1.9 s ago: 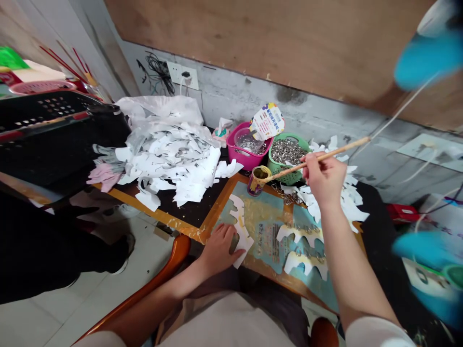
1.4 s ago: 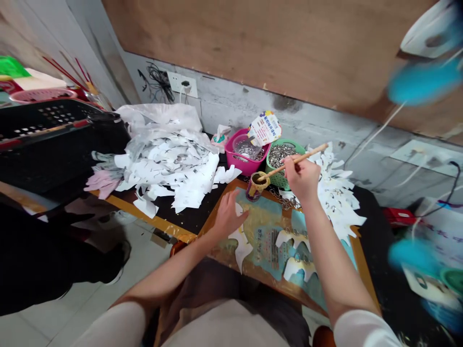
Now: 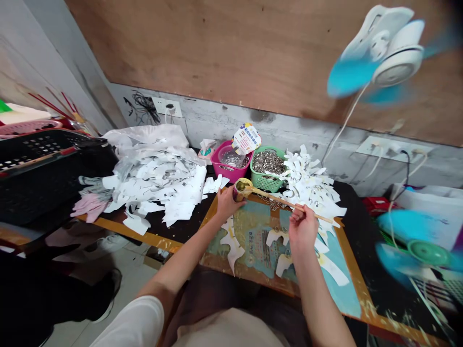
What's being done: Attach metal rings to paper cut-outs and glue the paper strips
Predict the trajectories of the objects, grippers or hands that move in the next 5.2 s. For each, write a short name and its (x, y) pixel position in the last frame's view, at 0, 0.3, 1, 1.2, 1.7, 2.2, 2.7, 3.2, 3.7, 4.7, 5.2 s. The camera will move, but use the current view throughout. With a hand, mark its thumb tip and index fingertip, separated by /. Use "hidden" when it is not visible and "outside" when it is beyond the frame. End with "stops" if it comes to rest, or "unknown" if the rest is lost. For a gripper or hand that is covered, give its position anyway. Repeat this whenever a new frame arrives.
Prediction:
long wooden glue brush: (289, 204) (294, 184) (283, 244) (281, 244) (284, 240) (279, 230) (278, 224) (277, 226) (275, 229) (292, 238) (286, 231)
left hand: (244, 201)/(238, 188) (244, 206)/(236, 183) (231, 269)/(238, 263) (230, 273)/(235, 264) (228, 269)/(233, 263) (228, 269)/(231, 253) stops
right hand: (307, 203)/(303, 208) (322, 200)/(315, 203) (287, 239)/(286, 243) (282, 238)/(280, 243) (282, 234)/(282, 239) (278, 228)/(276, 227) (274, 218)/(273, 221) (275, 221)/(273, 224) (276, 224)/(274, 227) (286, 233)/(284, 236) (281, 229)/(279, 231)

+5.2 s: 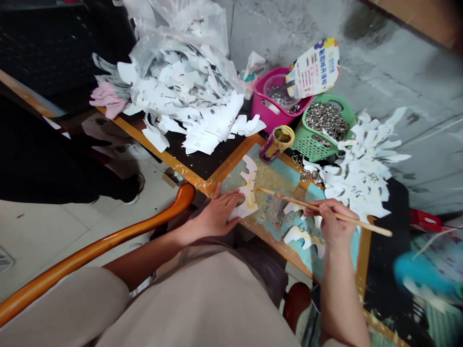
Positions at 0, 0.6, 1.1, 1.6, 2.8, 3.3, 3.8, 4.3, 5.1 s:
long wooden glue brush: (322, 209) (323, 218) (317, 217) (321, 216) (364, 131) (317, 194) (313, 204) (311, 201) (307, 189)
left hand: (238, 217)/(245, 203) (238, 217)/(245, 203) (238, 217)/(245, 203) (238, 216)/(245, 203) (241, 221)/(247, 202) (236, 218)/(241, 212) stops
right hand: (317, 205)/(312, 205) (319, 210)/(314, 210) (314, 210)/(309, 211) (322, 212)/(317, 212) (374, 116)/(369, 127) (321, 192)/(317, 190) (316, 200)/(313, 201) (315, 197)/(311, 198) (312, 183)/(309, 185)

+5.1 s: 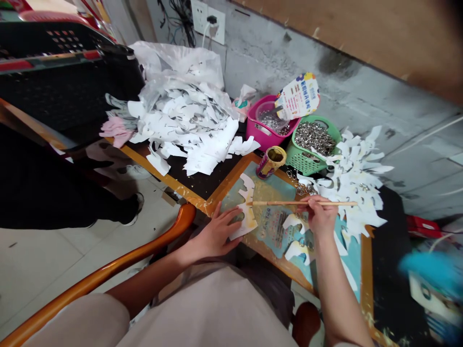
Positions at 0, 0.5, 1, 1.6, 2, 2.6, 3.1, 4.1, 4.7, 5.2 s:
long wooden glue brush: (302, 203) (342, 183) (302, 143) (326, 192) (302, 194) (302, 194) (301, 198) (301, 192) (287, 207) (291, 206)
left hand: (239, 238)/(240, 232) (241, 231)/(247, 220) (238, 222)/(247, 216) (238, 205)/(245, 195) (240, 194)/(247, 181) stops
right hand: (307, 198)/(304, 199) (346, 180)/(338, 181) (294, 143)/(296, 148) (346, 185)/(340, 187) (304, 194)/(303, 191) (302, 192)/(299, 191) (304, 195)/(301, 195) (303, 191)/(299, 190) (289, 209)/(285, 206) (292, 207)/(288, 205)

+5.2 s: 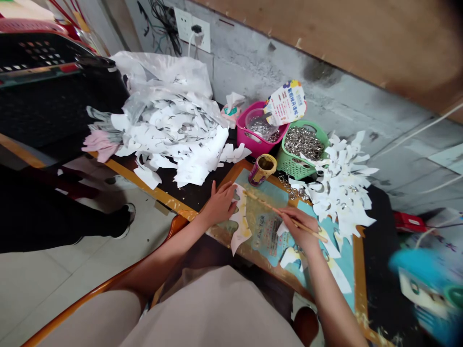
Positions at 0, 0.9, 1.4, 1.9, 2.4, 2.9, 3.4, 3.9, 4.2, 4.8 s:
long wooden glue brush: (284, 215) (319, 154) (302, 196) (288, 203) (289, 206) (292, 210) (289, 207) (304, 224) (306, 228) (300, 221)
right hand: (284, 217)/(281, 214) (324, 137)/(316, 154) (306, 189)/(308, 195) (286, 201)/(287, 199) (285, 205)/(285, 198) (288, 210)/(288, 203) (286, 207)/(286, 202) (301, 220)/(303, 213) (301, 226)/(301, 219) (296, 219)/(297, 213)

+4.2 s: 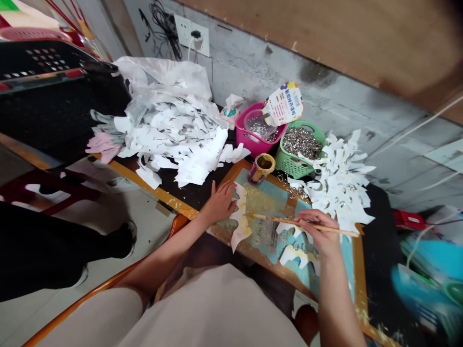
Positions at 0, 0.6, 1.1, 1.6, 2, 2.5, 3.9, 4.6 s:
long wooden glue brush: (304, 225) (297, 217) (286, 209) (301, 220) (349, 240) outside (381, 316) outside
white notched paper cut-out: (240, 216) (240, 216) (240, 217) (242, 215) (244, 210) (308, 195) (325, 208) (325, 208)
white paper cut-out with metal rings: (300, 254) (300, 254) (300, 254) (300, 254) (300, 254) (300, 254) (314, 256) (333, 279)
left hand: (234, 201)/(238, 186) (234, 201)/(238, 186) (235, 200)/(237, 186) (240, 243)/(235, 235) (236, 236)/(234, 241) (302, 198)/(296, 201) (284, 256)/(290, 256) (305, 279)/(306, 280)
right hand: (299, 223)/(299, 216) (294, 216)/(294, 210) (285, 209)/(285, 203) (297, 218)/(297, 212) (352, 234)/(353, 228) outside/(452, 343) (359, 283)/(360, 275) (379, 311)/(372, 311)

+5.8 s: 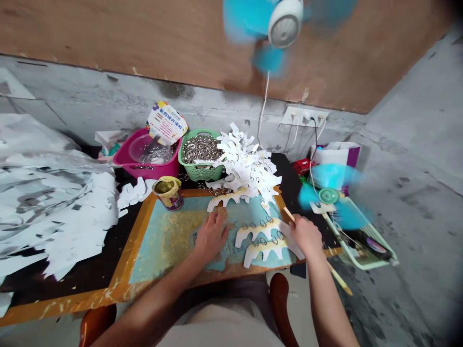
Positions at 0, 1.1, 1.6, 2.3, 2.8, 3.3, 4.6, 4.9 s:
long wooden glue brush: (318, 252) (289, 221) (292, 219) (289, 223) (287, 223) (279, 218) (283, 222) (281, 221)
white notched paper cut-out: (235, 197) (238, 212) (240, 211) (239, 211) (250, 211) (248, 209) (240, 211) (236, 213)
white paper cut-out with metal rings: (264, 228) (253, 232) stops
left hand: (225, 227)/(226, 219) (210, 214)/(210, 209) (201, 192)/(205, 190) (243, 198)/(245, 194) (244, 202)/(247, 195) (247, 202)/(247, 195) (223, 217)/(220, 212) (215, 223)/(217, 224)
right hand: (292, 223)/(292, 223) (256, 213)/(260, 210) (261, 209)/(264, 207) (263, 207)/(265, 207) (263, 209)/(263, 206) (257, 209)/(255, 209) (259, 207)/(258, 203) (254, 214)/(254, 215)

